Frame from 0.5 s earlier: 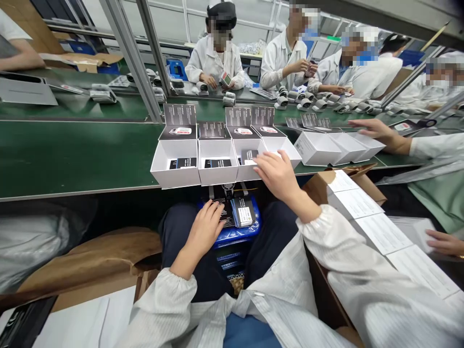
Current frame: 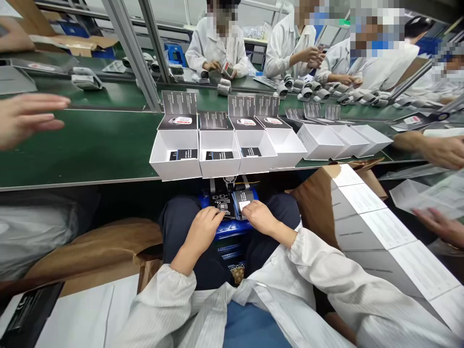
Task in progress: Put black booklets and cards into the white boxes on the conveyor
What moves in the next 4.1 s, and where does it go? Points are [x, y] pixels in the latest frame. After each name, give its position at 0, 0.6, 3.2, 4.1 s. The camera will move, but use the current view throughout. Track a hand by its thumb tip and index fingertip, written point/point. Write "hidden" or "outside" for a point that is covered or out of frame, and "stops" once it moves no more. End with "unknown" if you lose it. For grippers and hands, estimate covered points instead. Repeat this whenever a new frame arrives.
white box with black lid: [320, 141] [320, 141] hidden [172, 149]
white box with black lid: [349, 141] [349, 141] [231, 141] [214, 148]
white box with black lid: [373, 139] [373, 139] [265, 143] [250, 149]
white box with black lid: hidden [414, 131] [299, 139] [283, 149]
white box with black lid: hidden hidden [328, 137] [311, 147]
black booklet with card: [244, 202] [243, 200] hidden [82, 149]
left hand: [216, 218]/[224, 213] [232, 211]/[239, 210] unknown
right hand: [246, 213]/[245, 216] [243, 209]/[246, 209] [305, 143]/[305, 152] [256, 191]/[256, 192]

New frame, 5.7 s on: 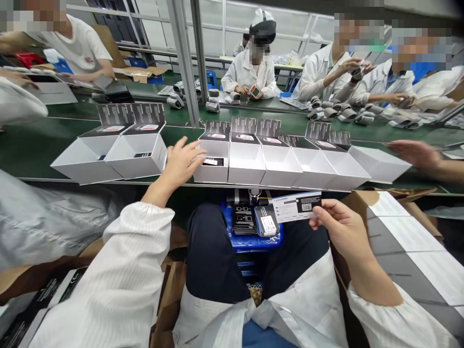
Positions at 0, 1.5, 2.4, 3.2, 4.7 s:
black booklet with card: [297, 206] [245, 161] stops
black booklet with card: [266, 220] [264, 218] [278, 164] [273, 163] [273, 163]
black booklet with card: hidden hidden [281, 217] [265, 217] [301, 168]
left hand: [201, 154]/[205, 152] [236, 228]/[244, 218] [262, 201]/[264, 187] [238, 238]/[253, 232] [238, 224]/[244, 219]
right hand: [313, 207]/[314, 206] [264, 219]/[264, 212] [297, 175]/[284, 168] [270, 228]/[266, 222] [270, 226]/[269, 229]

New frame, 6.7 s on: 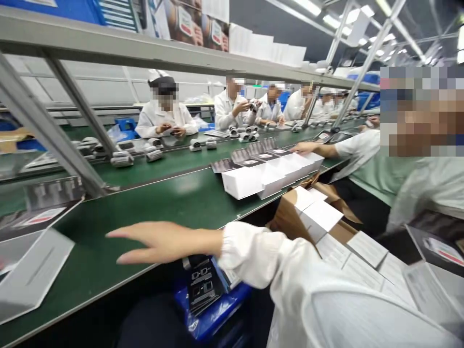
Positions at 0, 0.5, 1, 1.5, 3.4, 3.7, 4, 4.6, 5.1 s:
white box with black lid: [242, 181] [217, 189] [114, 264] [98, 280] stops
white box with black lid: [268, 177] [246, 185] [178, 237] [162, 250] stops
white box with black lid: [286, 170] [268, 174] [218, 217] [206, 227] stops
white box with black lid: [300, 164] [286, 167] [248, 203] [239, 209] stops
white box with black lid: [313, 160] [300, 161] [271, 187] [262, 196] stops
black booklet with card: hidden [231, 269] [231, 269] [230, 271] [115, 269] stops
black booklet with card: hidden hidden hidden hidden hidden [194, 304] [160, 250] [165, 247] [165, 247]
black booklet with card: hidden hidden hidden hidden hidden hidden [223, 283] [228, 272] [207, 211]
right hand: [116, 258]/[108, 235] [288, 167]/[284, 162] [257, 198]/[257, 201] [239, 280]/[233, 278] unknown

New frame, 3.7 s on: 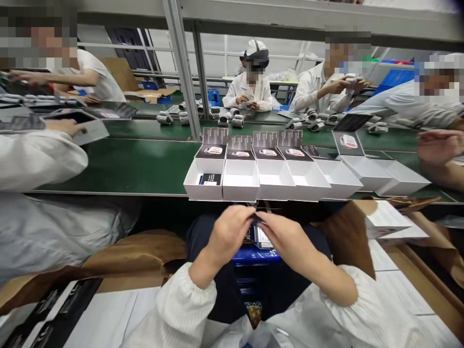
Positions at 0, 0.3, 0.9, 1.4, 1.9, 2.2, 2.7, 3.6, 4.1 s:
black booklet with card: [255, 218] [237, 180] stops
black booklet with card: hidden [263, 230] [265, 229] [276, 169] [269, 179] stops
black booklet with card: hidden hidden hidden [267, 230] [264, 228] [266, 227] [303, 170] [287, 178] [287, 178]
black booklet with card: hidden hidden hidden hidden hidden hidden [271, 230] [267, 228] [327, 166]
left hand: [245, 220]/[251, 211] [236, 227]/[243, 219] [239, 243]/[249, 237] [254, 220]/[258, 210] [238, 240]/[246, 233] [239, 243]/[248, 237] [263, 222]/[269, 209] [242, 238]/[253, 234] [228, 186]/[225, 165]
right hand: [262, 219]/[252, 213] [250, 189]/[243, 185] [269, 237]/[271, 240] [290, 185]/[281, 179] [269, 242]/[265, 236] [269, 238]/[271, 240] [320, 186]/[309, 181] [269, 235]/[270, 237] [338, 174]/[331, 173]

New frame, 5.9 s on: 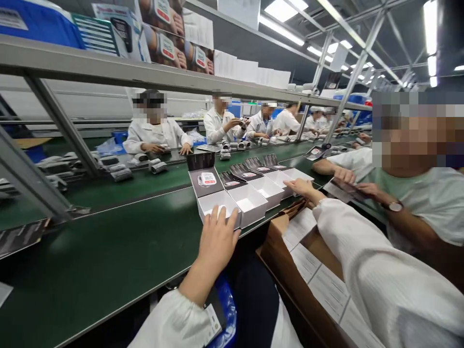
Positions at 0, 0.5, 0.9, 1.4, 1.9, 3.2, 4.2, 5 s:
white box with black lid: [218, 208] [36, 315] [0, 344] outside stops
white box with black lid: [248, 202] [131, 269] [107, 298] [102, 297] stops
white box with black lid: [268, 190] [187, 247] [173, 265] [170, 262] stops
white box with black lid: [284, 183] [223, 226] [213, 233] stops
white box with black lid: [299, 179] [255, 210] [247, 218] stops
black booklet with card: [207, 320] [207, 320] [207, 320] [206, 316] [196, 347] [22, 336] stops
black booklet with card: hidden hidden hidden hidden hidden [210, 314] [118, 283] [118, 283]
left hand: [233, 230]/[234, 210] [120, 298]/[113, 300] [90, 325]/[87, 307] outside/[182, 343] outside outside outside outside
right hand: [284, 181]/[288, 186] [231, 230]/[241, 226] [214, 290]/[211, 277] [213, 333]/[218, 331] [195, 331]/[188, 327] [211, 337]/[217, 337] [212, 338]/[208, 328] [212, 326]/[215, 327]

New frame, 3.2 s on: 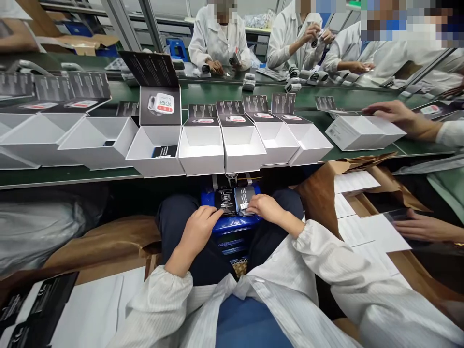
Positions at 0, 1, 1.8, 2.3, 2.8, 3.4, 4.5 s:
black booklet with card: [245, 200] [202, 150] stops
black booklet with card: hidden [245, 202] [245, 200] [236, 139] [235, 147] stops
black booklet with card: hidden hidden hidden [238, 201] [243, 197] [247, 198] [265, 141]
left hand: [213, 217]/[224, 210] [220, 218]/[228, 209] [222, 224]/[230, 219] [218, 195]/[226, 188] [210, 210]/[223, 202] [236, 200]/[246, 188] [210, 213]/[220, 207]
right hand: [247, 208]/[249, 210] [246, 209]/[245, 204] [249, 203]/[249, 205] [255, 152]/[244, 149] [243, 207]/[245, 208] [255, 195]/[243, 193] [247, 206]/[249, 208]

